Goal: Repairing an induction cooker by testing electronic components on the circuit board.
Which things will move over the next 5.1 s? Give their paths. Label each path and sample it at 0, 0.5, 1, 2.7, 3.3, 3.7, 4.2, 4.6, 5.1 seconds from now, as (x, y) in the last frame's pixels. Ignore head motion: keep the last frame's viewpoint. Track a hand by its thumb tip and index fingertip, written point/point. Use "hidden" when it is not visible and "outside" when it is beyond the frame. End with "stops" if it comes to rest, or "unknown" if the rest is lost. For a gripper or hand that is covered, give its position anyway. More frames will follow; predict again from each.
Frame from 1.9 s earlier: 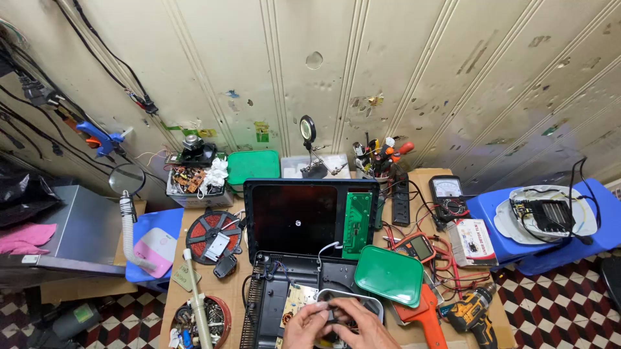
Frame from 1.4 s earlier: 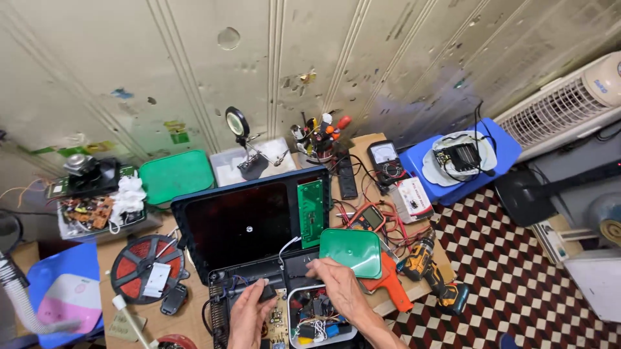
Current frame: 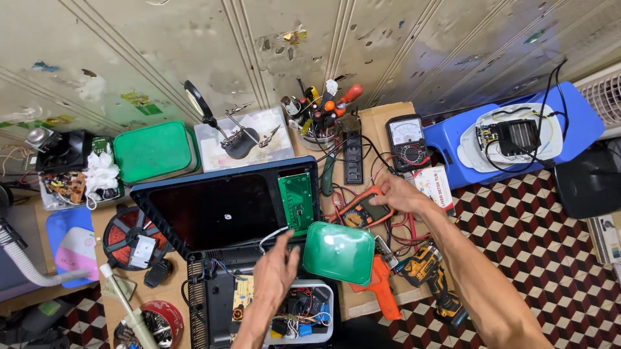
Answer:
orange digital multimeter: (366, 209) (399, 176) (280, 162) (359, 189) (408, 197) (422, 185) (411, 189) stops
white and red cardboard box: (433, 189) (433, 189) (433, 189) (433, 189) (438, 200) (426, 198) (420, 204) stops
left hand: (295, 249)/(290, 230) (361, 231)/(334, 179) (292, 180)/(299, 170) (359, 203)/(364, 199) (416, 203)/(397, 197) (423, 184)/(412, 186) (405, 198)/(383, 196) (405, 218)/(393, 213) (410, 217)/(399, 214)
right hand: (372, 207)/(378, 193) (403, 184)/(406, 141) (342, 216)/(339, 169) unknown

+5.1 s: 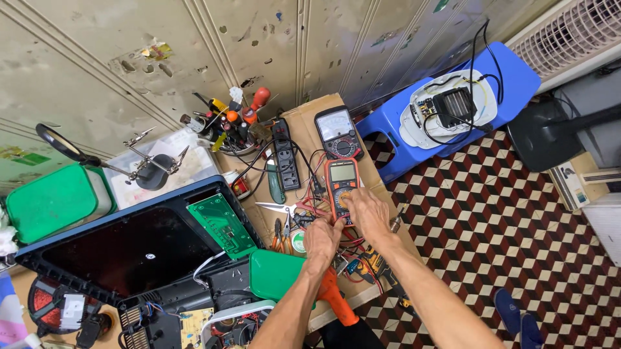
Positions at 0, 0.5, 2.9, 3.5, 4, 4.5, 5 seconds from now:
red and black test probes: hidden hidden hidden (350, 338) (291, 344) (290, 318) (280, 329)
small black box capacitor: hidden hidden hidden (294, 303) (260, 336) (259, 328) (264, 310)
left hand: (343, 221)/(335, 218) (342, 223)/(330, 209) (333, 213)/(335, 215) (295, 312)/(302, 289) (242, 334)/(261, 317) (269, 345)/(250, 314) (250, 322)/(261, 301)

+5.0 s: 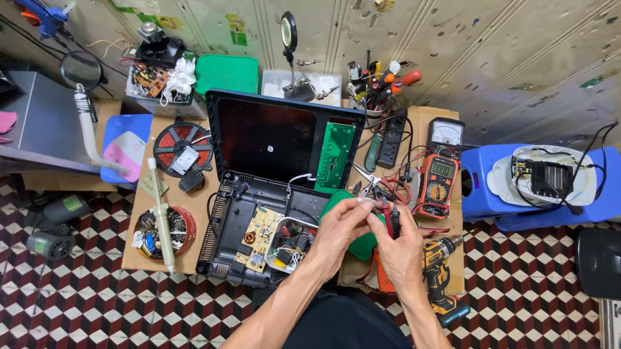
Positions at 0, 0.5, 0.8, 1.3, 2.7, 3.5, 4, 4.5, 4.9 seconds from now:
red and black test probes: (391, 217) (384, 218) (393, 228) (380, 235) (376, 238) (389, 245) (373, 237) stops
small black box capacitor: (374, 207) (369, 210) (352, 216) (353, 222) (352, 226) (350, 224) (357, 228) stops
left hand: (364, 206)/(369, 203) (360, 223)/(369, 206) (342, 214)/(353, 202) (346, 220)/(354, 204) (345, 226)/(353, 213) (343, 222)/(350, 212) (350, 227)/(357, 216) stops
right hand: (372, 215)/(376, 204) (374, 220)/(370, 207) (386, 229)/(378, 217) (372, 236)/(366, 226) (369, 239)/(361, 232) (385, 235)/(380, 224) (375, 241)/(369, 226) (370, 242)/(361, 232) (371, 242)/(361, 233)

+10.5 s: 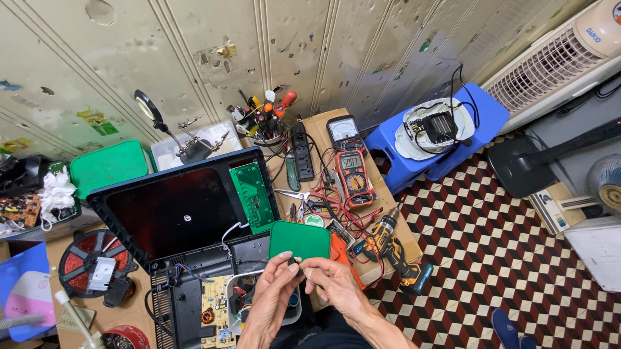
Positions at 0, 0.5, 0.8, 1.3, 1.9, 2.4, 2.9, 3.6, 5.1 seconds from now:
red and black test probes: (305, 269) (303, 269) (306, 266) (292, 276) (317, 274) (323, 294) (302, 209) (316, 265) (299, 279)
small black box capacitor: (293, 263) (291, 263) (273, 272) (241, 289) (125, 309) (147, 310) (135, 319) stops
larger black box capacitor: hidden hidden hidden hidden hidden hidden hidden (278, 276) (262, 278)
left hand: (292, 266)/(291, 255) (290, 266)/(289, 256) (285, 265)/(283, 254) (246, 292)/(242, 279) (142, 307)/(121, 302) (158, 314)/(146, 303) (197, 308)/(193, 298) (287, 285)/(272, 272) (249, 281)/(259, 266)
right hand: (308, 270)/(299, 268) (306, 270)/(298, 268) (304, 267)/(297, 265) (285, 287)/(285, 284) (304, 277)/(310, 277) (308, 292)/(314, 290) (286, 215)/(289, 217) (304, 269)/(308, 278) (289, 282)/(289, 278)

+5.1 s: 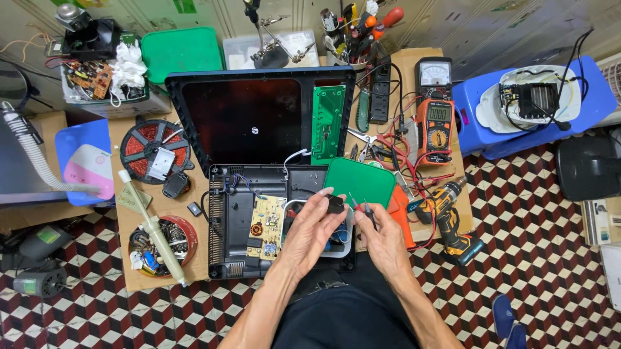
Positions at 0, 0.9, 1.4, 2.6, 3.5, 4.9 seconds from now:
larger black box capacitor: (335, 204) (336, 205) (333, 206) (335, 209) (342, 213) (345, 214)
left hand: (323, 202)/(331, 191) (336, 213)/(339, 194) (344, 214)/(331, 190) (346, 218)/(332, 194) (348, 224)/(342, 198) (344, 229)/(348, 186)

